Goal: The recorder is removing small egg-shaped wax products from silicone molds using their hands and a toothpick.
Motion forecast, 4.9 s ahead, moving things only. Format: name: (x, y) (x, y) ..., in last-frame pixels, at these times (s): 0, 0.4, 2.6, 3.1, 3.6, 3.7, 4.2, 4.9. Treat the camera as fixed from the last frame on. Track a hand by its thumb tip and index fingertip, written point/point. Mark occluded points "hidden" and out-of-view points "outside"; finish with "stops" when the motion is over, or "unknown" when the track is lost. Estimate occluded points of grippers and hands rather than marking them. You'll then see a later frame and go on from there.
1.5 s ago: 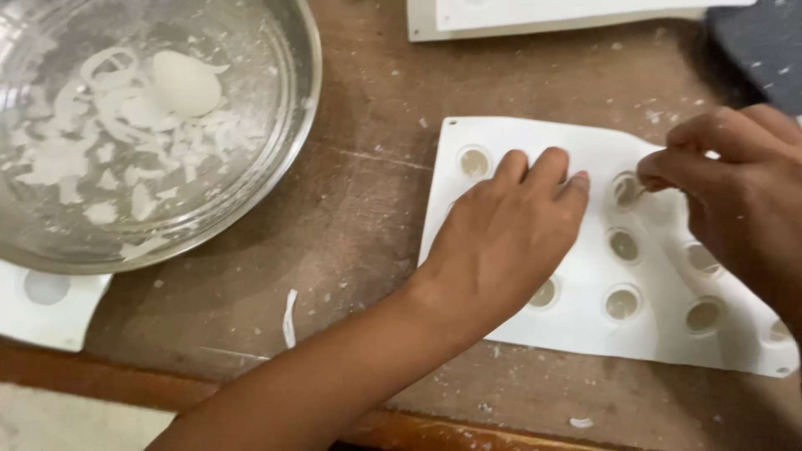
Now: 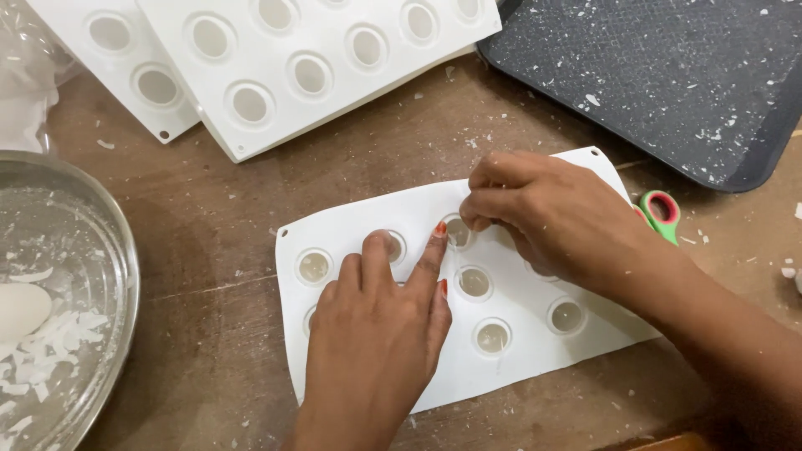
white silicone mold with wax-filled cavities: (474, 282) (478, 281) (457, 265) stops
wooden toothpick: hidden hidden (624, 149) (647, 142) (639, 152) (635, 152) (629, 158) (670, 173)
right hand: (492, 228)/(476, 220) (505, 228)/(485, 220) (635, 158)/(632, 142) (637, 156)/(635, 143) (624, 169)/(634, 151) (621, 170)/(633, 149) (624, 169)/(631, 152) (649, 197)/(648, 190)

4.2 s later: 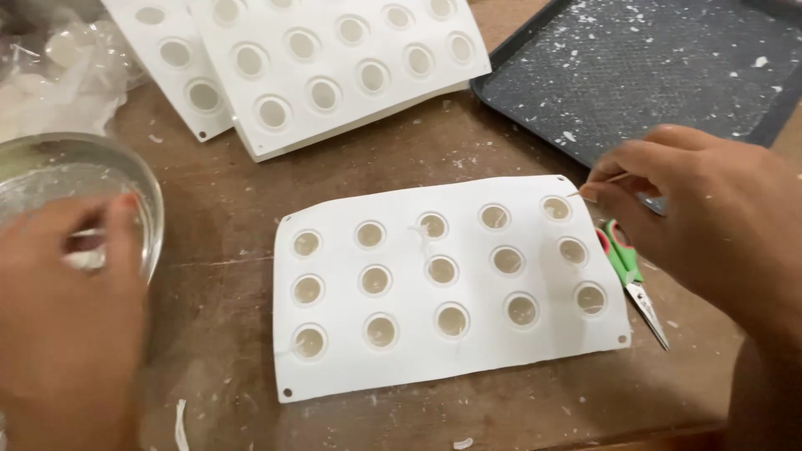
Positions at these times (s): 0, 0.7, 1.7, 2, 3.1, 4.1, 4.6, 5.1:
white silicone mold with wax-filled cavities: (441, 269) (441, 269) (429, 253) (427, 259) (427, 266) stops
wooden toothpick: (599, 184) (659, 212) hidden hidden hidden hidden hidden hidden
small translucent wax egg: (451, 321) (451, 321) hidden hidden hidden (437, 280) stops
left hand: (123, 216)/(117, 223) (245, 257)/(231, 221) (433, 357)/(421, 308) (429, 324)/(425, 307) (404, 294)/(412, 278) (421, 292)/(406, 304) (428, 307)/(410, 300) (422, 311)/(412, 304)
right hand: (593, 193)/(602, 180) (639, 233)/(639, 227) (483, 349)/(462, 298) (450, 344)/(436, 289) (481, 307)/(475, 288) (480, 314)/(474, 292) (471, 313)/(469, 301) (477, 333)/(473, 302)

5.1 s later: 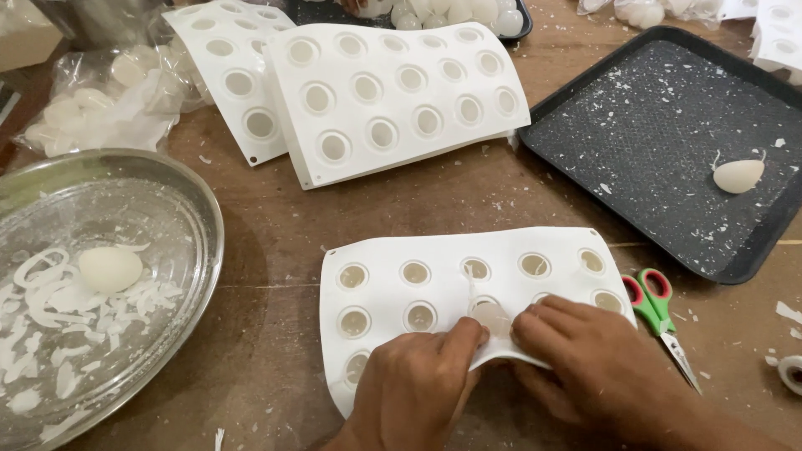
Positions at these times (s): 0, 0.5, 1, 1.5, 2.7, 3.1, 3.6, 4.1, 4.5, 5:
small translucent wax egg: (491, 321) (512, 343) (519, 331) (511, 344) (504, 332) (542, 284) (626, 191) stops
left hand: (477, 349)/(467, 341) (483, 394)/(481, 348) (520, 436)/(486, 334) (523, 383)/(497, 312) (491, 332)/(511, 304) (500, 331)/(482, 278) (471, 303)/(473, 288) (456, 329)/(457, 301) (464, 336)/(459, 309) (469, 340)/(454, 308)
right hand: (528, 374)/(525, 342) (534, 370)/(499, 319) (530, 366)/(514, 310) (531, 380)/(512, 322) (515, 369)/(524, 303) (551, 308)/(562, 243) (637, 211)/(627, 177) (532, 303)/(526, 282) (506, 313)/(504, 276) (495, 285)/(484, 273)

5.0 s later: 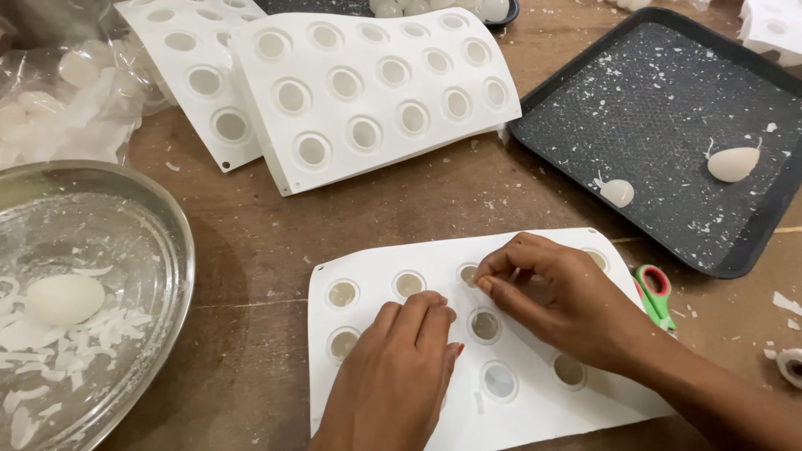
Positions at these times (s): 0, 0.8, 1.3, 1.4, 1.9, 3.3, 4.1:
left hand: (461, 352)/(445, 318) (443, 383)/(462, 314) outside/(454, 322) outside/(455, 322) outside/(458, 320) (460, 433)/(436, 396) (453, 420)/(449, 395)
right hand: (487, 294)/(476, 280) (554, 450)/(497, 325) (500, 415)/(492, 368) (501, 418)/(487, 369) (501, 423)/(486, 385) (498, 375)/(494, 369) (498, 378)/(490, 381)

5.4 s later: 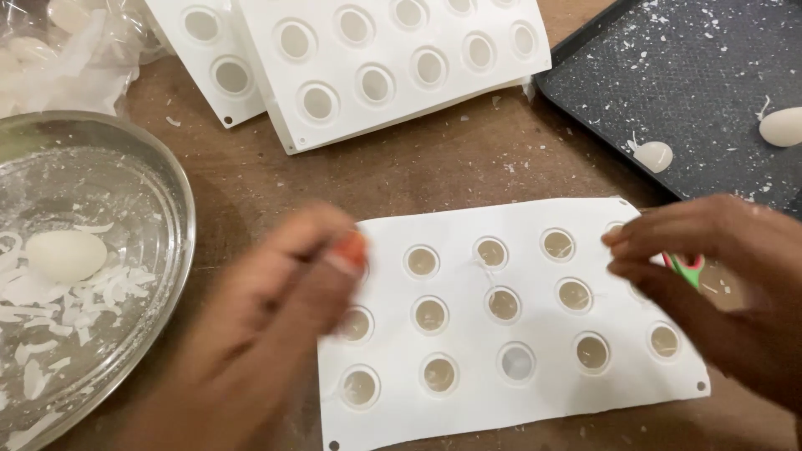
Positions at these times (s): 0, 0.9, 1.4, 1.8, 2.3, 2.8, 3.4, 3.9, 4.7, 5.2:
white silicone mold with wax-filled cavities: (504, 304) (504, 304) (511, 286) (481, 207) (475, 251) (452, 254) (458, 247) (469, 250) (465, 255) (488, 262)
right hand: (614, 285)/(615, 258) (709, 219)/(715, 204) (649, 219)/(686, 228) (671, 132)/(660, 144) (612, 164)/(608, 180) (734, 178)/(747, 168) (682, 178)/(691, 154) (702, 287)/(683, 271) (707, 404)/(657, 380) (610, 202)/(627, 182)

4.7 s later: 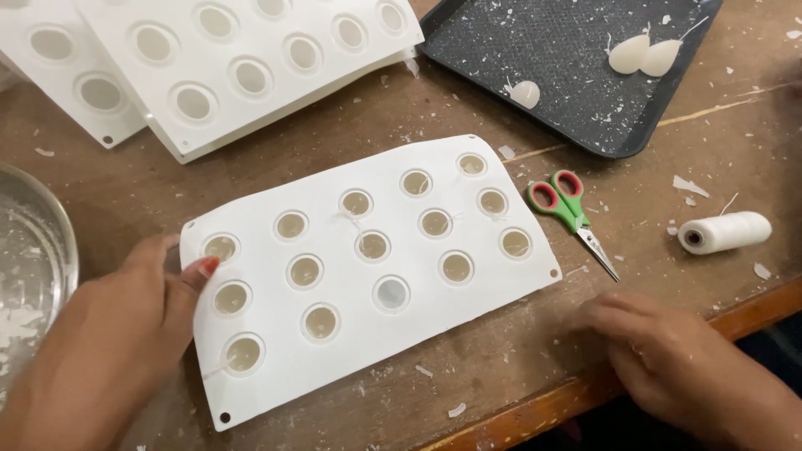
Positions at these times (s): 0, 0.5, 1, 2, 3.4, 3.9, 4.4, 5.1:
white silicone mold with wax-filled cavities: (372, 246) (377, 245) (366, 184) (387, 247) stops
black plastic tray: (570, 38) (570, 38) (570, 38) (570, 38) (570, 38) (570, 38) outside (564, 25)
left hand: (185, 265)/(162, 245) (218, 264)/(185, 230) (130, 167)/(142, 134) (254, 313)/(242, 286) (333, 341)/(335, 328) (295, 294)/(294, 277) (297, 289)/(298, 269) (295, 286)/(291, 271)
right hand: (613, 340)/(571, 327) (494, 173)/(511, 152) (540, 70)/(544, 42) (471, 230)/(474, 219) (472, 259)/(455, 221) (520, 143)/(532, 110) (579, 68)/(594, 50) (621, 127)/(639, 125)

